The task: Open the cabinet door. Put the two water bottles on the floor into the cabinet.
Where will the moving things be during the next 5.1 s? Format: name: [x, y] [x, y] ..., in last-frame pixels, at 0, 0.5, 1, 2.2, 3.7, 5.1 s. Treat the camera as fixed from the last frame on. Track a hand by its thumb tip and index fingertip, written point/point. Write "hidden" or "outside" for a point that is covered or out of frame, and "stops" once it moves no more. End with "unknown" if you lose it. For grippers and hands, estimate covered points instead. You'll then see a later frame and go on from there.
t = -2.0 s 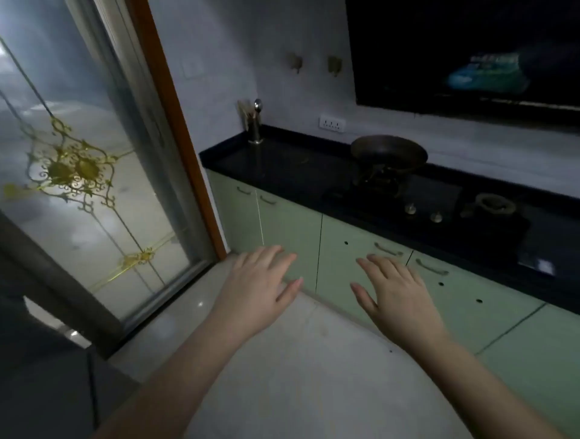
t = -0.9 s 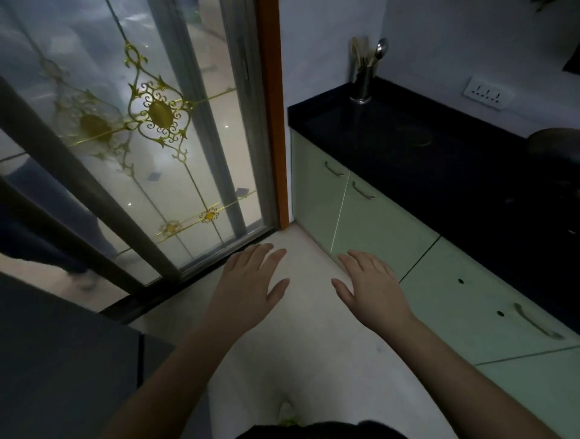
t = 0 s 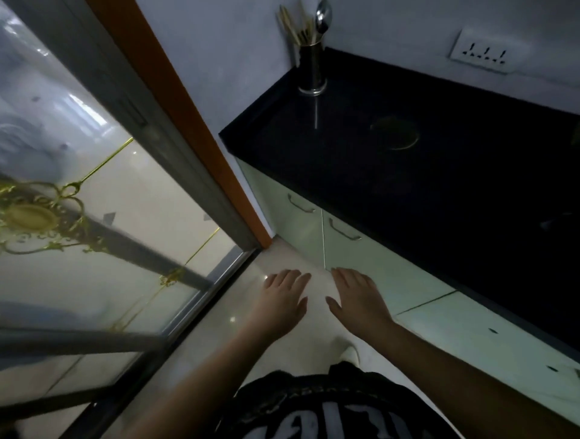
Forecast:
pale green cabinet door: [292, 217] [292, 217] [292, 217] [246, 212] [225, 217] hidden
pale green cabinet door: [381, 267] [381, 267] [381, 267] [374, 323] [409, 342] [409, 342]
left hand: [307, 298]/[309, 271] [290, 258]/[300, 234] [288, 234]/[300, 211] [228, 266]/[227, 241] [165, 244]/[174, 234] outside
right hand: [327, 294]/[333, 266] [316, 258]/[330, 236] [311, 240]/[334, 225] [308, 341]/[335, 349] [248, 338]/[268, 335] outside

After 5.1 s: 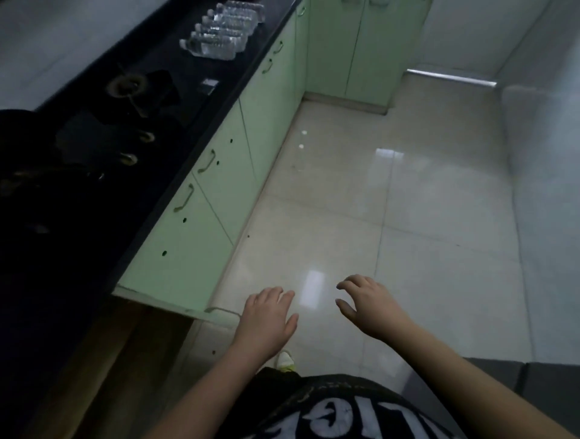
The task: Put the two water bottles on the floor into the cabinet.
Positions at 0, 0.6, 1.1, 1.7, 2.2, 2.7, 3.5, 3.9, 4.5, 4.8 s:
clear water bottle with white cap: [301, 152] [301, 152] [301, 152] [301, 152] [301, 152] [301, 152] [301, 152] [301, 152] [310, 151] [328, 120]
clear water bottle with white cap: [304, 139] [304, 139] [304, 139] [304, 139] [304, 139] [304, 139] [304, 139] [304, 139] [315, 134] [330, 109]
left hand: [295, 315]/[290, 293] [354, 207]/[348, 196] [384, 149]/[378, 143] [335, 82]/[330, 79] [320, 63]/[312, 61] [333, 67]/[322, 68] [315, 145]/[302, 148] [309, 157]/[296, 165] [317, 154]/[311, 159] [334, 124]/[328, 131]
right hand: [336, 296]/[336, 282] [411, 209]/[412, 202] [425, 155]/[425, 149] [365, 75]/[364, 71] [340, 51]/[334, 47] [335, 47]/[324, 47] [317, 137]/[310, 129] [309, 152]/[303, 144] [321, 144]/[318, 139] [340, 119]/[332, 118]

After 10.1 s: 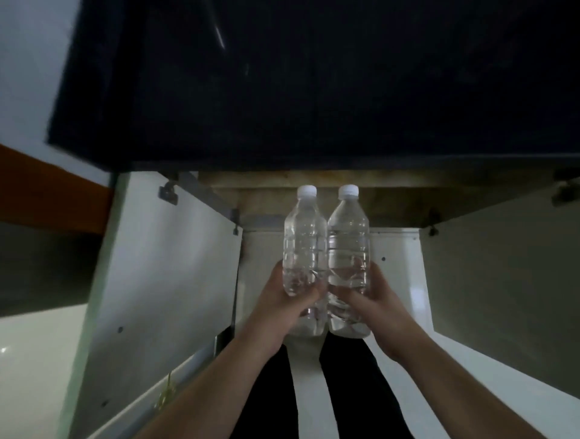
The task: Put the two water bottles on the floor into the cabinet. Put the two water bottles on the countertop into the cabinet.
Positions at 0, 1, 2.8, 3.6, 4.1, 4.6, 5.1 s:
clear water bottle with white cap: [305, 262] [286, 175] [285, 142] hidden hidden hidden hidden
clear water bottle with white cap: [348, 262] [318, 179] [306, 143] hidden hidden hidden hidden
left hand: [327, 282]/[309, 258] [301, 190]/[289, 184] [282, 160]/[272, 135] [298, 320]/[299, 283] outside/[406, 395] outside unknown
right hand: [333, 288]/[344, 260] [307, 201]/[330, 181] [317, 165]/[319, 142] [347, 329]/[356, 292] outside outside unknown

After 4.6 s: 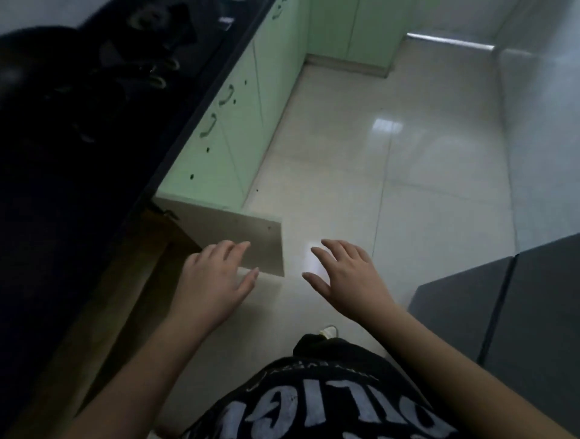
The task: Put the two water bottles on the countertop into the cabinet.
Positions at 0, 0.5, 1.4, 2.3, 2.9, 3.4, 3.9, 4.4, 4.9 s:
left hand: [254, 268]/[243, 244] [380, 170]/[370, 160] [425, 38]/[414, 41] outside outside outside outside outside outside
right hand: [309, 274]/[320, 253] [399, 199]/[407, 184] [451, 53]/[453, 51] outside outside outside outside outside outside

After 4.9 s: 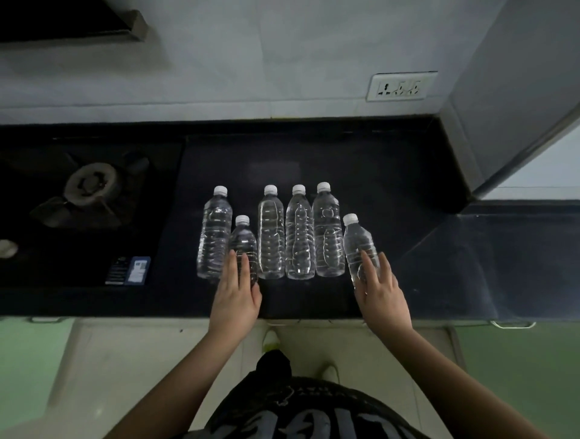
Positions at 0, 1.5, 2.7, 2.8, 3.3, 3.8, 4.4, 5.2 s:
clear water bottle with white cap: [242, 261] outside outside outside outside outside outside outside
clear water bottle with white cap: [362, 256] outside outside outside outside outside outside outside
left hand: [256, 281]/[241, 254] outside outside unknown
right hand: [357, 281]/[367, 254] outside outside outside outside outside outside outside

